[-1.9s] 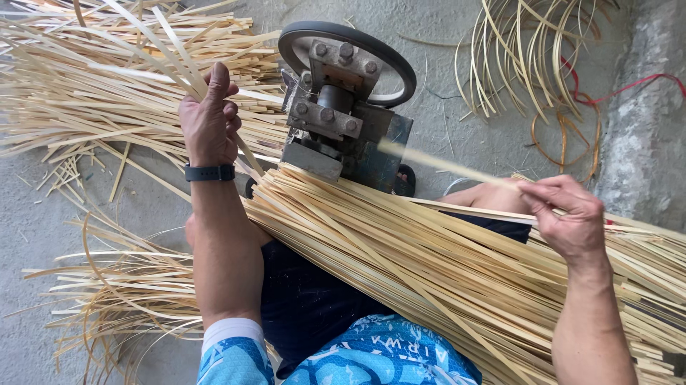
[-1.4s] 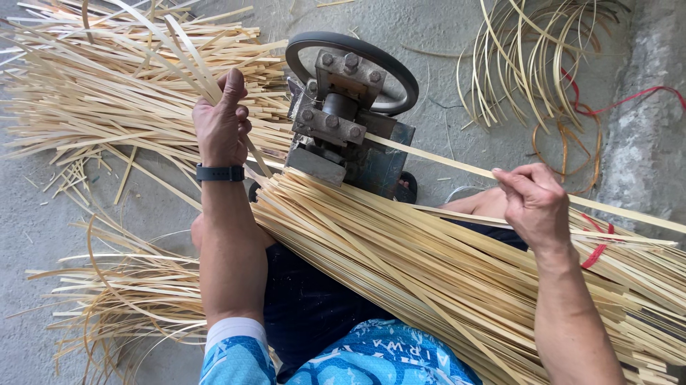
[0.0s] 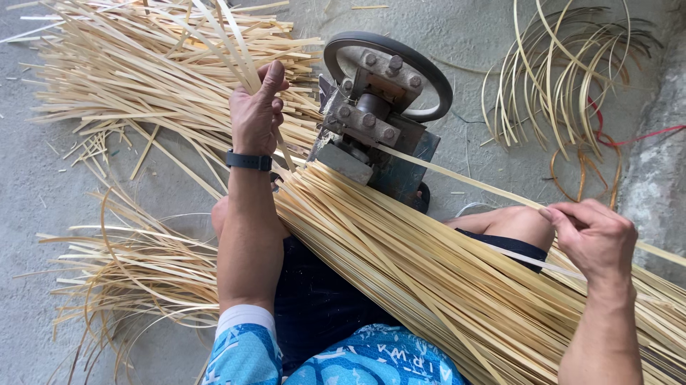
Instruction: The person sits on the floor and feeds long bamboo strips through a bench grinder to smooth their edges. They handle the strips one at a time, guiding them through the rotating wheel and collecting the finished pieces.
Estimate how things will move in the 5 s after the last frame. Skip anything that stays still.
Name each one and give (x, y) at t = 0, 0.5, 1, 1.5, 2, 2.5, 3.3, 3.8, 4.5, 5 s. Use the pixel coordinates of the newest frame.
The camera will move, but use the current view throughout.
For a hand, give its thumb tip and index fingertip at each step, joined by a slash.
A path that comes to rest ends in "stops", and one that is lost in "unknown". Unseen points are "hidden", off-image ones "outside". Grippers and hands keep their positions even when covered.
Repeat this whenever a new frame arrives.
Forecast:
bunch of thin bamboo strips: (249, 77) (248, 81) (246, 79) (248, 79) (249, 80) (249, 79) (250, 82) (257, 83) (212, 68) (204, 72)
long bamboo strip: (541, 209) (510, 191) hidden hidden hidden hidden hidden hidden hidden hidden
long bamboo strip: hidden hidden (483, 231) (521, 202) (422, 150) hidden hidden hidden hidden hidden
long bamboo strip: hidden hidden hidden hidden hidden (460, 236) (534, 207) (471, 179) (273, 82) hidden
long bamboo strip: hidden hidden hidden hidden hidden hidden hidden hidden (479, 231) (528, 212)
left hand: (275, 67)/(280, 67) (273, 67)/(277, 67) (271, 64)/(275, 64) (276, 65)/(279, 65) (275, 65)/(279, 65) (274, 64)/(277, 64) (276, 70)/(279, 71) (287, 73)/(291, 81) (226, 56)/(237, 60) (209, 59)/(237, 69)
right hand: (554, 212)/(560, 212) (496, 204)/(499, 192) (483, 231)/(483, 227) (511, 204)/(513, 193) (434, 236)/(435, 232) (461, 244)/(457, 233) (520, 209)/(529, 199) (486, 195)/(499, 183) (480, 232)/(480, 224) (525, 211)/(529, 203)

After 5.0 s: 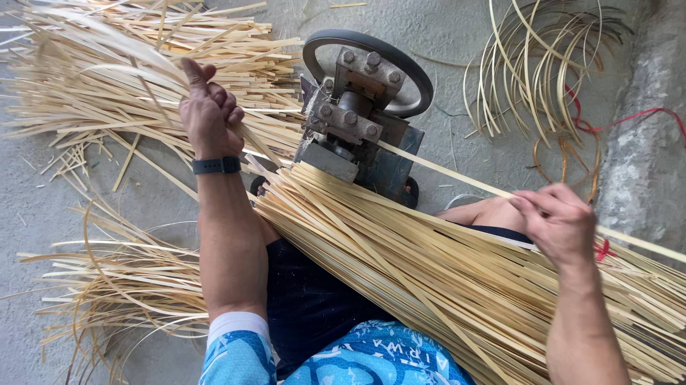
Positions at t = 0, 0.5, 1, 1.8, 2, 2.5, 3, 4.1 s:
bunch of thin bamboo strips: (180, 77) (199, 76) (204, 81) (205, 82) (209, 83) (223, 88) (220, 84) (179, 76)
long bamboo strip: (517, 199) (447, 167) hidden hidden hidden hidden hidden hidden
long bamboo strip: hidden hidden hidden (527, 218) (559, 215) (441, 165) (251, 79) hidden
left hand: (183, 63)/(215, 72) (212, 54)/(231, 68) (224, 59)/(240, 68) (227, 60)/(233, 69) (230, 64)/(238, 71) (251, 70)/(256, 72) (242, 65)/(250, 63) (180, 63)/(208, 84)
right hand: (514, 198)/(517, 191) (441, 218)/(440, 212) (496, 187)/(498, 183) (531, 219)/(538, 216) (566, 212)/(569, 212) (496, 187)/(499, 177) (447, 220)/(446, 210) (523, 200)/(527, 192)

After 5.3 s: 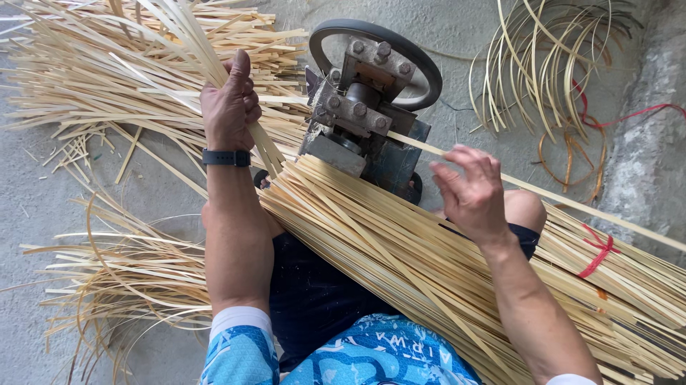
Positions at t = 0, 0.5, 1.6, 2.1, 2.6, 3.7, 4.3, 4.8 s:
bunch of thin bamboo strips: (214, 73) (228, 73) (225, 73) (221, 71) (221, 77) (250, 66) (138, 84) (166, 65)
long bamboo strip: hidden hidden (482, 231) (511, 228) (565, 214) (298, 89) hidden hidden
long bamboo strip: hidden hidden hidden hidden hidden (462, 224) (537, 204) (509, 187)
left hand: (238, 54)/(243, 65) (257, 57)/(260, 60) (253, 57)/(256, 61) (249, 54)/(253, 58) (251, 58)/(254, 61) (265, 56)/(284, 57) (123, 61)/(154, 53) (165, 49)/(203, 57)
right hand: (434, 180)/(436, 170) (477, 215)/(474, 208) (476, 230)/(473, 225) (510, 233)/(509, 218) (569, 224)/(570, 213) (459, 226)/(460, 218) (533, 209)/(536, 200) (498, 188)/(499, 181)

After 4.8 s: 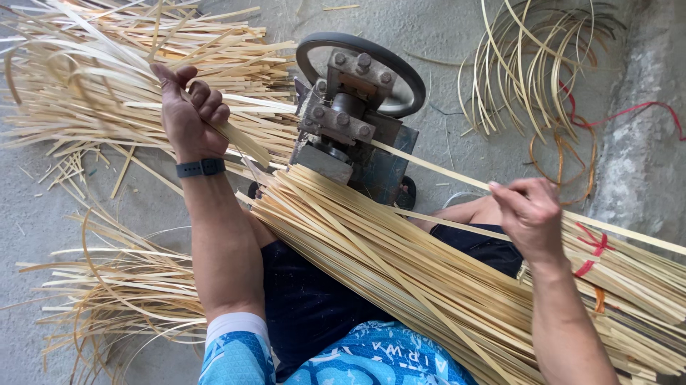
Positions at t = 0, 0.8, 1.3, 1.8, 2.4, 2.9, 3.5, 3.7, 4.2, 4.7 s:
bunch of thin bamboo strips: (155, 83) (177, 86) (188, 86) (186, 85) (191, 91) (194, 93) (205, 90) stops
long bamboo strip: hidden (530, 221) (479, 183) hidden hidden hidden hidden hidden hidden hidden
long bamboo strip: hidden hidden hidden (475, 222) (550, 206) (549, 199) (471, 180) hidden hidden hidden
long bamboo strip: hidden hidden hidden hidden hidden hidden hidden hidden (461, 242) (547, 218)
left hand: (154, 68)/(192, 73) (185, 66)/(212, 76) (201, 65)/(221, 77) (196, 64)/(220, 74) (211, 70)/(215, 78) (216, 72)/(223, 78) (229, 71)/(235, 75) (221, 67)/(233, 73) (219, 64)/(231, 73) (223, 68)/(232, 76)
right hand: (488, 191)/(488, 185) (521, 239)/(520, 228) (425, 185)/(421, 163) (475, 224)/(471, 217) (604, 221)/(609, 223) (603, 216)/(609, 219) (510, 207)/(524, 194) (454, 236)/(453, 226) (455, 245)/(455, 237) (551, 217)/(556, 220)

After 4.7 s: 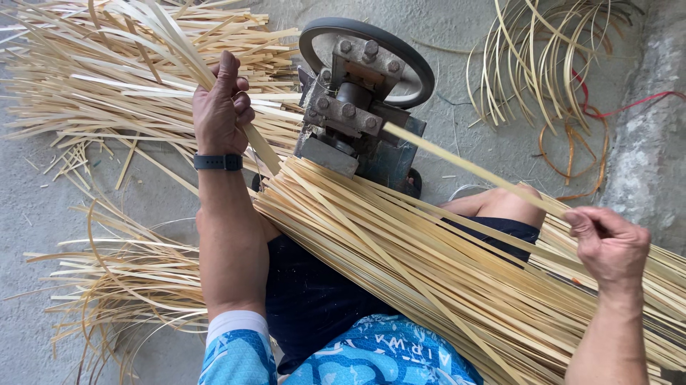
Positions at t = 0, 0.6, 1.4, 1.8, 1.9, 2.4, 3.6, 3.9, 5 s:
bunch of thin bamboo strips: (204, 77) (205, 78) (205, 77) (215, 77) (216, 76) (221, 75) (218, 79) stops
long bamboo strip: (557, 211) (511, 174) hidden hidden hidden hidden hidden hidden hidden
long bamboo strip: hidden hidden (556, 197) (511, 190) (483, 176) hidden hidden hidden hidden
long bamboo strip: hidden hidden hidden hidden hidden hidden (517, 220) (567, 206) hidden
left hand: (224, 56)/(233, 64) (224, 57)/(232, 64) (228, 58)/(235, 63) (241, 61)/(246, 64) (245, 63)/(249, 63) (247, 61)/(254, 62) (244, 65)/(251, 63) (245, 66)/(252, 64) (252, 67)/(255, 61)
right hand: (562, 211)/(567, 213) (488, 195)/(494, 180) (567, 203)/(570, 198) (513, 199)/(513, 188) (488, 196)/(489, 179) (472, 223)/(470, 217) (515, 225)/(516, 218) (574, 208)/(578, 206) (513, 232)/(515, 219)

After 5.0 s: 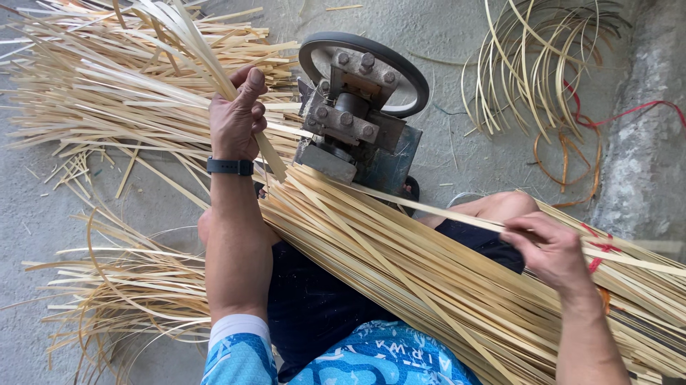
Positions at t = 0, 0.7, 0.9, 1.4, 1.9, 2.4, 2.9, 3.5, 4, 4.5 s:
bunch of thin bamboo strips: (223, 86) (227, 86) (233, 85) (212, 83) (204, 87) (231, 79) (246, 85) (240, 91) (114, 123) (5, 353)
long bamboo strip: (504, 229) (489, 177) (414, 150) (227, 72) hidden hidden hidden hidden hidden hidden
long bamboo strip: hidden hidden hidden (545, 204) (462, 170) (242, 68) hidden hidden hidden hidden
long bamboo strip: hidden hidden hidden hidden hidden (477, 231) (529, 202) (493, 181) hidden hidden
left hand: (254, 73)/(257, 67) (259, 75)/(260, 73) (259, 71)/(269, 75) (228, 66)/(241, 69) (224, 69)/(233, 73) (231, 64)/(267, 71) (255, 121)/(279, 100) (285, 117)/(274, 118) (133, 110)/(138, 99) outside
right hand: (509, 236)/(511, 223) (502, 191)/(513, 173) (488, 199)/(502, 180) (543, 207)/(545, 202) (466, 204)/(470, 191) (477, 234)/(473, 226) (537, 208)/(540, 198) (512, 202)/(525, 183) (453, 244)/(454, 236) (460, 233)/(464, 232)

